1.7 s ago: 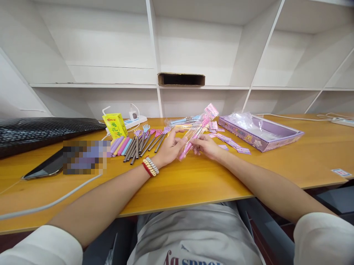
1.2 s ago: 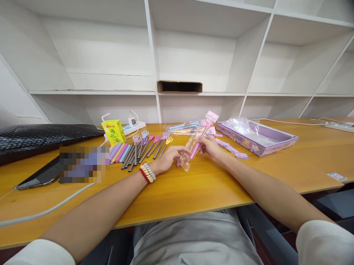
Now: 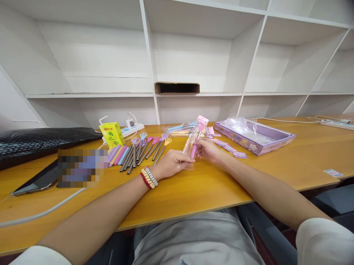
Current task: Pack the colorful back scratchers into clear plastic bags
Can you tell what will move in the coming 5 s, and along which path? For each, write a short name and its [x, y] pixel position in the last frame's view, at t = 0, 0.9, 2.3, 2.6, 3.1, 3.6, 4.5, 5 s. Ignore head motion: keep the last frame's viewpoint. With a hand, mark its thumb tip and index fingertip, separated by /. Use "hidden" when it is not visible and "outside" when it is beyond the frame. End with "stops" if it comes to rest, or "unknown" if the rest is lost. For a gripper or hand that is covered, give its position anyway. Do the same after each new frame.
pink back scratcher in clear bag: [196, 138] [199, 134] [196, 132] [199, 128] [196, 126] [198, 125] stops
left hand: [192, 166]/[195, 163] [189, 165]/[190, 166] [191, 165]/[185, 167] [188, 159]/[184, 161] [188, 157]/[187, 157] [189, 156]/[186, 148] [190, 157]/[188, 155] [188, 156]/[188, 157]
right hand: [194, 143]/[196, 149] [193, 142]/[195, 146] [189, 148]/[193, 150] [187, 163]/[188, 146] [187, 165]/[188, 155] [187, 163]/[189, 156] stops

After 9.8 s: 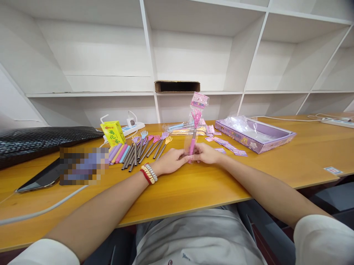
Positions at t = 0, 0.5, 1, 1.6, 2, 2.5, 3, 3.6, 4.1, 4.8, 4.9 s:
pink back scratcher in clear bag: [195, 126] [194, 126] [198, 126] [201, 124] [207, 127] [219, 120] [215, 123] [181, 139] [189, 144] [200, 142] [198, 136]
left hand: [192, 158]/[190, 161] [191, 160]/[189, 159] [189, 155]/[187, 159] [191, 155]/[189, 155] [191, 162]/[189, 162] [190, 164]/[189, 164] [190, 165]/[188, 165] [192, 153]/[192, 156] [187, 162]/[185, 162] [178, 153]/[174, 152] [177, 147]/[173, 146]
right hand: [188, 159]/[190, 157] [189, 151]/[190, 153] [189, 158]/[189, 152] [192, 148]/[193, 140] [208, 146]/[204, 135] [222, 131]/[222, 129] [216, 131]/[220, 124] [187, 150]/[188, 141] [202, 133]/[208, 123] [218, 127]/[210, 124] unknown

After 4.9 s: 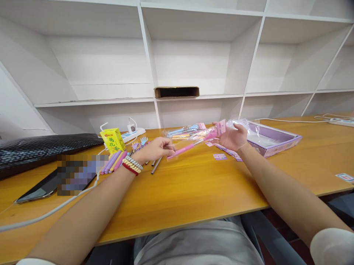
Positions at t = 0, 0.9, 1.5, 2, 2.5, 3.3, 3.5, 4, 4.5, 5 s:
pink back scratcher in clear bag: [197, 142] [190, 136] stops
yellow-claw metal back scratcher: [156, 165] [156, 165] [156, 165] [156, 165] [169, 158] [173, 167] [174, 168] [183, 168] [186, 166] [190, 163]
left hand: [176, 154]/[171, 153] [173, 137]/[171, 133] [174, 144]/[172, 142] [167, 156]/[163, 153] [171, 160]/[166, 161] [178, 169]/[172, 171] [181, 169]/[173, 175] [189, 174]/[189, 169] [185, 169]/[183, 168] [133, 148]/[127, 148]

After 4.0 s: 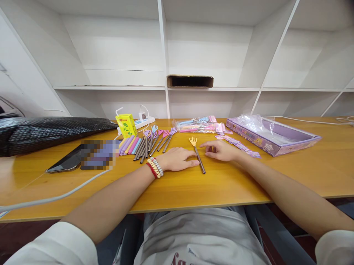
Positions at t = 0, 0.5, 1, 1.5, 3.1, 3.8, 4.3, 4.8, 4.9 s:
yellow-claw metal back scratcher: [197, 155] [199, 154] [203, 151] stops
yellow handle grip: hidden hidden hidden hidden hidden hidden hidden [188, 148] [194, 158]
left hand: [199, 163]/[199, 159] [195, 157]/[192, 157] [144, 134]/[139, 133] unknown
right hand: [207, 154]/[199, 149] [203, 155]/[196, 156] [204, 155]/[200, 153] stops

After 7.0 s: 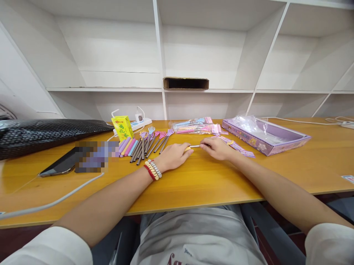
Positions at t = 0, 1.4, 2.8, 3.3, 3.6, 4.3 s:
left hand: [192, 151]/[189, 149] [192, 156]/[185, 158] stops
right hand: [201, 147]/[201, 148] [199, 153]/[200, 156] [199, 154]/[199, 155] stops

